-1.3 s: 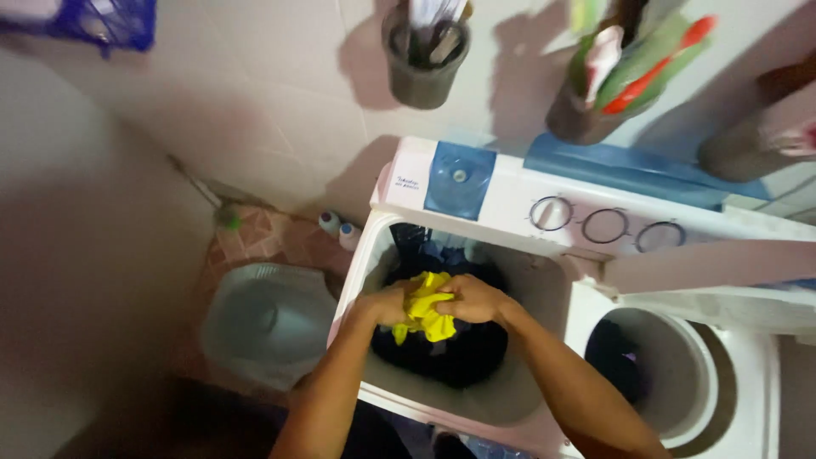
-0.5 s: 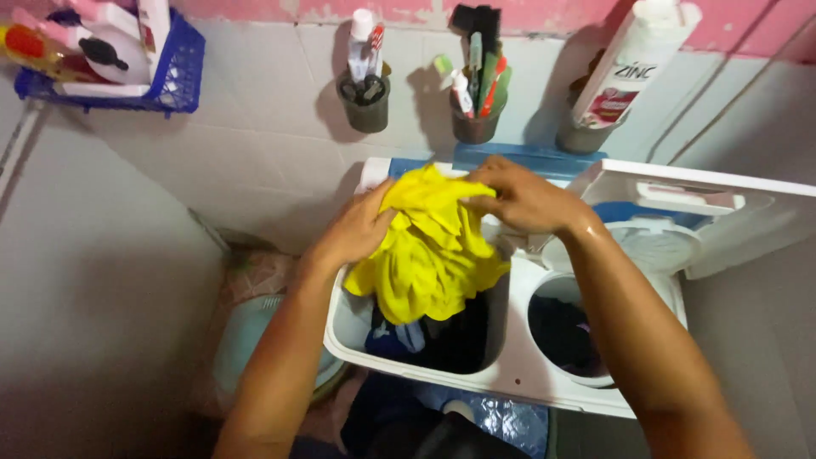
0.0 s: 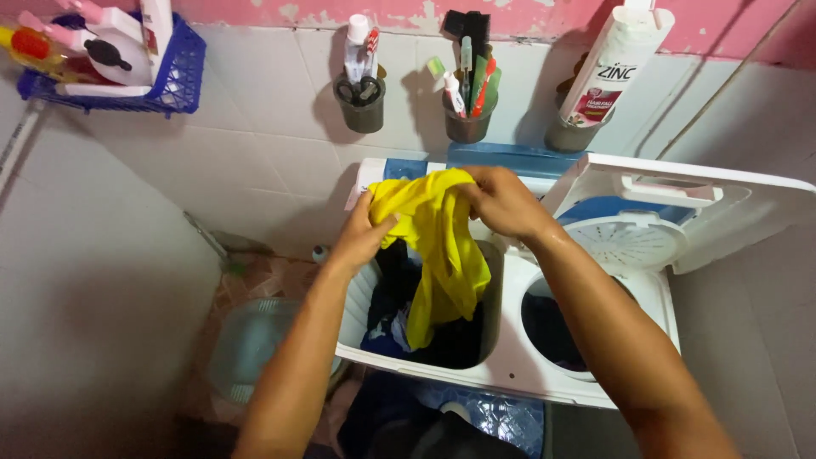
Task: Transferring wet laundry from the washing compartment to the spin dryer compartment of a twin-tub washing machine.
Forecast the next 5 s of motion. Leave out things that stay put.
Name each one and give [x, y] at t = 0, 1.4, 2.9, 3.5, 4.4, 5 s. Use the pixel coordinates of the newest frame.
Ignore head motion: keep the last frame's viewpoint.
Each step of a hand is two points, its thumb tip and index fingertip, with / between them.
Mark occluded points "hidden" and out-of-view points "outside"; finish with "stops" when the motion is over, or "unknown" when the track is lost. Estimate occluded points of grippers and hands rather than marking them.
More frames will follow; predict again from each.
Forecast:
yellow garment: [437, 245] [417, 261] [426, 230] [437, 235] [419, 225] [417, 240]
left hand: [399, 219]/[384, 194] [380, 212]/[364, 200] [408, 249]/[370, 192] [410, 244]/[401, 207] [378, 215]/[366, 185] [422, 222]/[408, 210]
right hand: [457, 184]/[450, 200] [484, 235]/[474, 236] [427, 197]/[425, 182] [478, 216]/[481, 196] [438, 239]/[445, 214] [408, 228]/[413, 188]

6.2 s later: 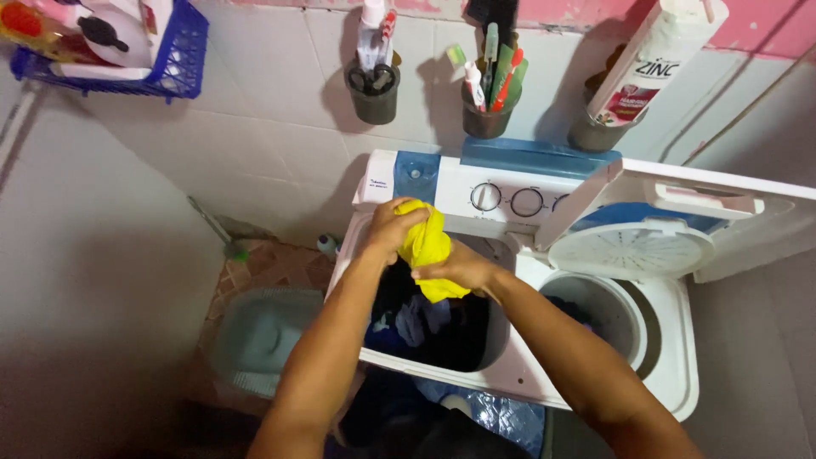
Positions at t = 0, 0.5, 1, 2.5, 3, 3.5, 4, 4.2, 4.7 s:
yellow garment: [428, 247] [424, 245] [427, 241] [568, 318] stops
left hand: [432, 210]/[416, 199] [420, 216]/[412, 214] [427, 211]/[417, 208] [531, 289]/[552, 272] [407, 278]/[418, 249] [395, 285]/[395, 278] [386, 269]/[390, 266] stops
right hand: [404, 276]/[409, 263] [425, 275]/[438, 239] [415, 277]/[441, 239] [608, 301]/[613, 278] [488, 288]/[484, 269] [442, 294]/[439, 289] [433, 304]/[433, 278] [424, 317]/[427, 311] [442, 374]/[445, 345]

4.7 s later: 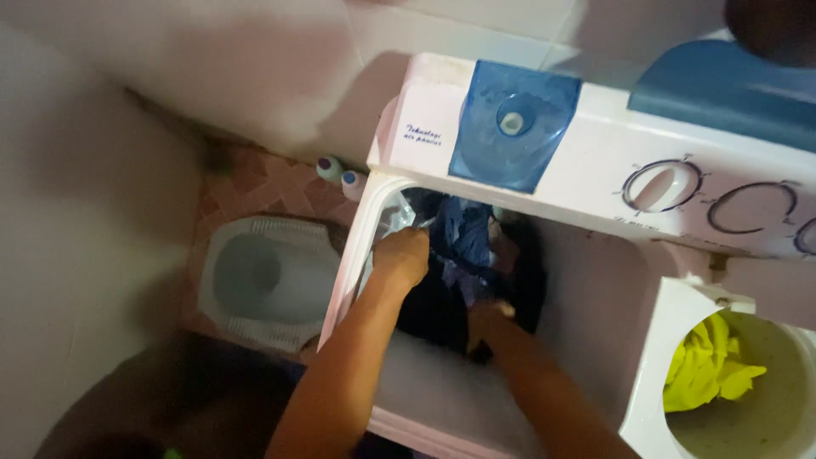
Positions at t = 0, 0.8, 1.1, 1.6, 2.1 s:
black garment: [456, 321] [458, 318] [497, 333] hidden outside
left hand: [415, 249]/[418, 245] [423, 246]/[425, 244] [482, 333]/[454, 283] [520, 370]/[525, 316] [582, 385]/[611, 335]
right hand: [474, 358]/[479, 315] [452, 327]/[441, 306] [526, 321]/[485, 293] outside/[708, 350] [630, 362]/[630, 295]

